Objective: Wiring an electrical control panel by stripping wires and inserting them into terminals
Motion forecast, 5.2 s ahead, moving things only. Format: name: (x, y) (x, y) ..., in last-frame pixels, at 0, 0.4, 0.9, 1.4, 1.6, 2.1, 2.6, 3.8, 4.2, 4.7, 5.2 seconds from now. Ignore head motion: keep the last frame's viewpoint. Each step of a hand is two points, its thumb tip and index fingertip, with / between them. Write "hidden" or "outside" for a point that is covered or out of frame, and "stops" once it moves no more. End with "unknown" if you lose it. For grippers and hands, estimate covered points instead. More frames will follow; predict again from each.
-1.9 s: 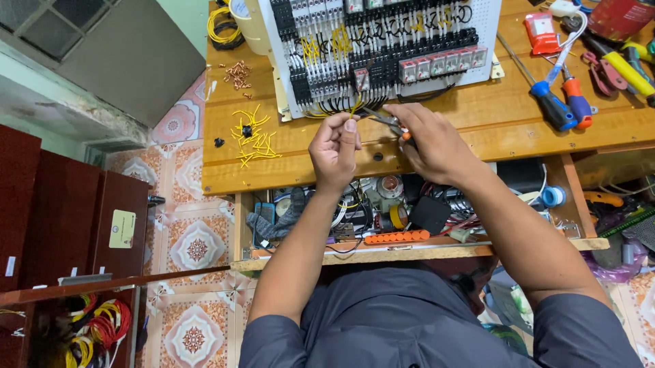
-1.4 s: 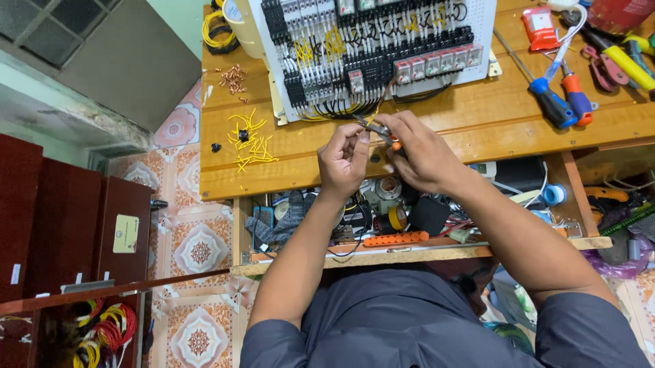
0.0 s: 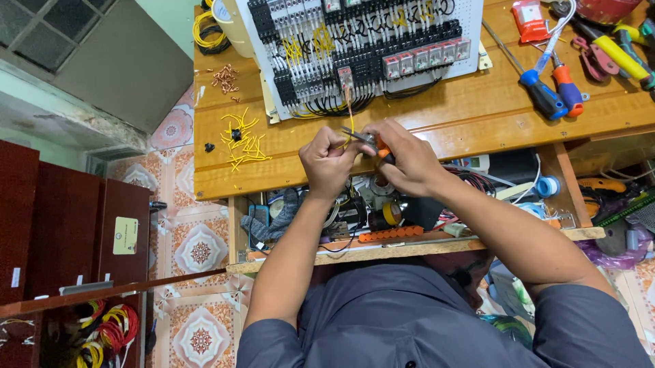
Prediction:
orange-handled snips: (380, 150) (385, 145) (390, 140) (384, 147) (384, 148) (398, 115) (416, 109) (384, 129) (408, 124) (421, 129) (426, 123)
yellow wire with stripped end: (351, 135) (359, 120) (367, 120) (358, 137) (357, 137) (349, 118) (334, 109) (360, 125) (338, 119) (370, 129) (372, 143)
left hand: (367, 140)/(343, 148) (359, 133)/(359, 133) (360, 133)/(366, 136) (378, 144)/(349, 163) (382, 143)/(347, 164) (377, 124)/(347, 149) (344, 122)/(352, 133) (384, 128)/(374, 144) (349, 127)/(359, 127) (374, 142)/(379, 138) (374, 143)/(370, 151)
right hand: (379, 162)/(363, 132) (389, 165)/(362, 130) (393, 155)/(370, 124) (384, 166)/(365, 135) (383, 168)/(362, 135) (396, 146)/(383, 107) (418, 129)/(402, 90) (386, 144)/(378, 111) (412, 146)/(397, 109) (414, 147)/(413, 111) (379, 153)/(389, 146)

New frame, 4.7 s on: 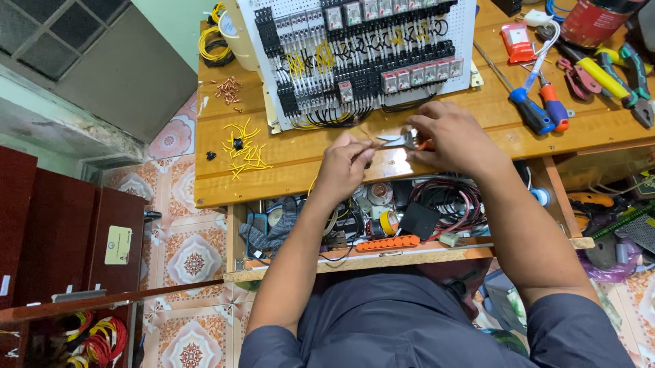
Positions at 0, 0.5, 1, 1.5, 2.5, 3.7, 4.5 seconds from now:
yellow wire with stripped end: (368, 140) (371, 153) (363, 161) (358, 161) (368, 160) (363, 171) (358, 164)
left hand: (373, 152)/(377, 149) (373, 153)/(369, 160) (381, 169)/(363, 164) (384, 168)/(352, 162) (382, 168)/(375, 147) (385, 184)/(369, 166) (379, 170)/(353, 159)
right hand: (411, 157)/(410, 123) (377, 163)/(387, 156) (371, 165)/(389, 170) (378, 164)/(397, 171) (380, 162)/(392, 165) (377, 167)/(389, 181) (378, 164)/(388, 186)

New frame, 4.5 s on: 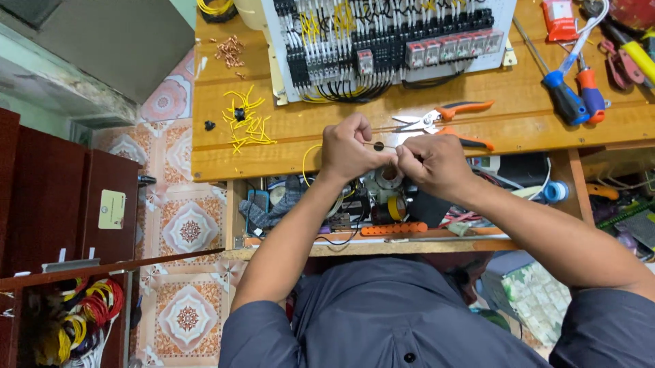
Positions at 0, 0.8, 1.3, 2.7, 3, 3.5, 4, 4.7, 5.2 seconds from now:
orange-handled snips: (441, 123) (441, 123) (441, 123) (468, 123) (487, 110) stops
yellow wire with stripped end: (372, 144) (380, 153) (376, 134) (332, 100) (344, 105) (346, 111) (350, 115) (326, 99) (372, 126)
left hand: (393, 152)/(366, 138) (392, 163)/(376, 138) (399, 142)/(376, 121) (337, 104)/(328, 92) (352, 114)/(343, 101) (350, 113)/(339, 97) (354, 115)/(343, 98) (319, 94)/(324, 92) (374, 126)/(372, 112)
right hand: (395, 147)/(404, 170) (396, 165)/(410, 178) (426, 218)/(438, 233) (466, 139)/(460, 106) (472, 122)/(478, 94) (392, 124)/(397, 117) (391, 131)/(396, 120) (392, 122)/(400, 114) (388, 129)/(396, 126)

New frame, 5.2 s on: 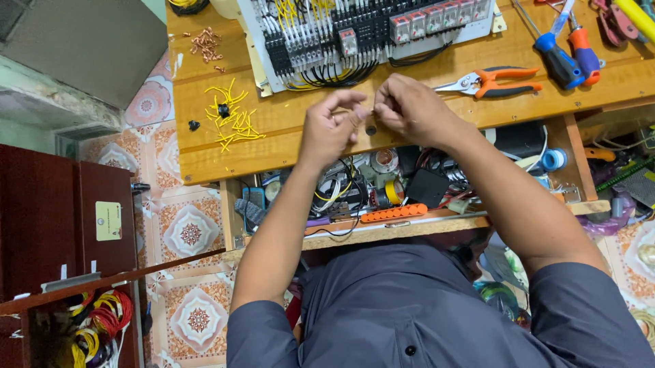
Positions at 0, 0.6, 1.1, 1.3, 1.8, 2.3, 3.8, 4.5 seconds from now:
yellow wire with stripped end: (364, 110) (364, 109) (340, 102) (340, 104) (340, 107) (339, 108) (362, 113) (371, 119)
left hand: (367, 110)/(363, 95) (358, 106)/(360, 104) (332, 92)/(335, 93) (333, 92)/(336, 92) (334, 94)/(335, 93) (332, 94)/(334, 94) (360, 109)/(364, 107) (369, 117)/(369, 111)
right hand: (381, 112)/(389, 108) (369, 112)/(373, 104) (395, 126)/(391, 102) (383, 133)/(383, 109) (387, 139)/(388, 115) (387, 157)/(388, 126) (368, 118)/(369, 109) (372, 123)/(374, 120)

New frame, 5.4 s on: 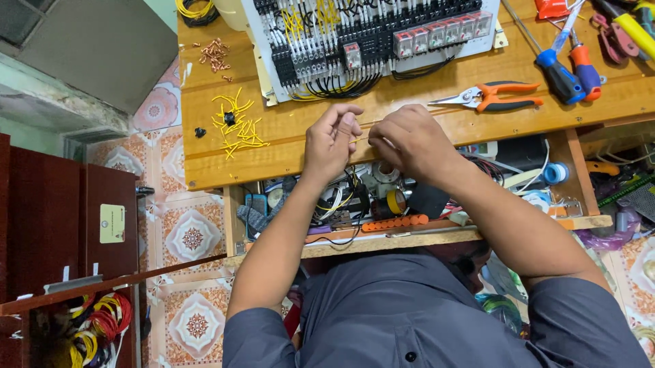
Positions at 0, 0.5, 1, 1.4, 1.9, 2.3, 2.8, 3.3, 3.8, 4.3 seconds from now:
yellow wire with stripped end: (360, 133) (375, 126) (377, 130) (372, 135) (369, 130) (370, 132) (375, 138) (372, 135) (378, 134) (372, 124)
left hand: (347, 114)/(360, 111) (373, 139)/(371, 124) (376, 140)/(381, 134) (372, 140)/(374, 134) (369, 138)/(369, 135) (368, 139)/(369, 136) (373, 144)/(373, 138) (373, 143)/(374, 139) (380, 137)/(378, 137) (368, 127)/(369, 126)
right hand: (372, 140)/(374, 134) (384, 139)/(385, 133) (382, 139)/(386, 135) (382, 140)/(380, 137) (369, 150)/(374, 131) (377, 138)/(379, 139) (379, 140)/(383, 139) (380, 139)/(381, 135) (385, 135)/(385, 137) (381, 132)/(382, 107)

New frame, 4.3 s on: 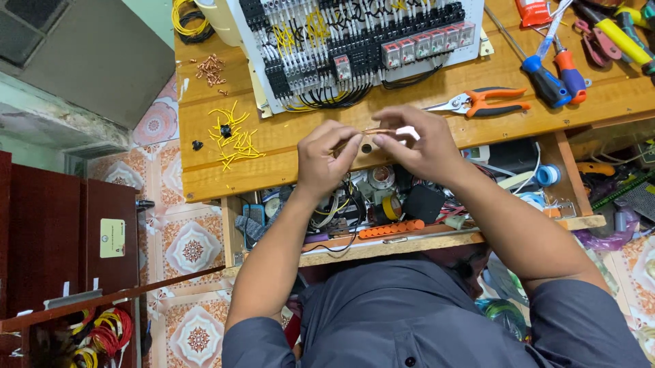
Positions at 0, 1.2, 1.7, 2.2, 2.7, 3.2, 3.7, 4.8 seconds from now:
yellow wire with stripped end: (363, 133) (366, 134) (369, 146) (374, 173) (366, 146) (364, 151) (364, 153) (365, 139)
left hand: (359, 136)/(360, 135) (361, 134)/(363, 130) (369, 144)/(368, 138) (375, 179)/(377, 173) (368, 146)/(366, 144) (370, 154)/(368, 152) (369, 161)/(369, 154) (372, 145)/(370, 135)
right hand: (372, 141)/(373, 117) (371, 140)/(369, 141) (368, 158)/(368, 165) (368, 186)/(374, 189) (371, 153)/(372, 153) (370, 149)/(370, 148) (371, 156)/(370, 154) (381, 137)/(381, 136)

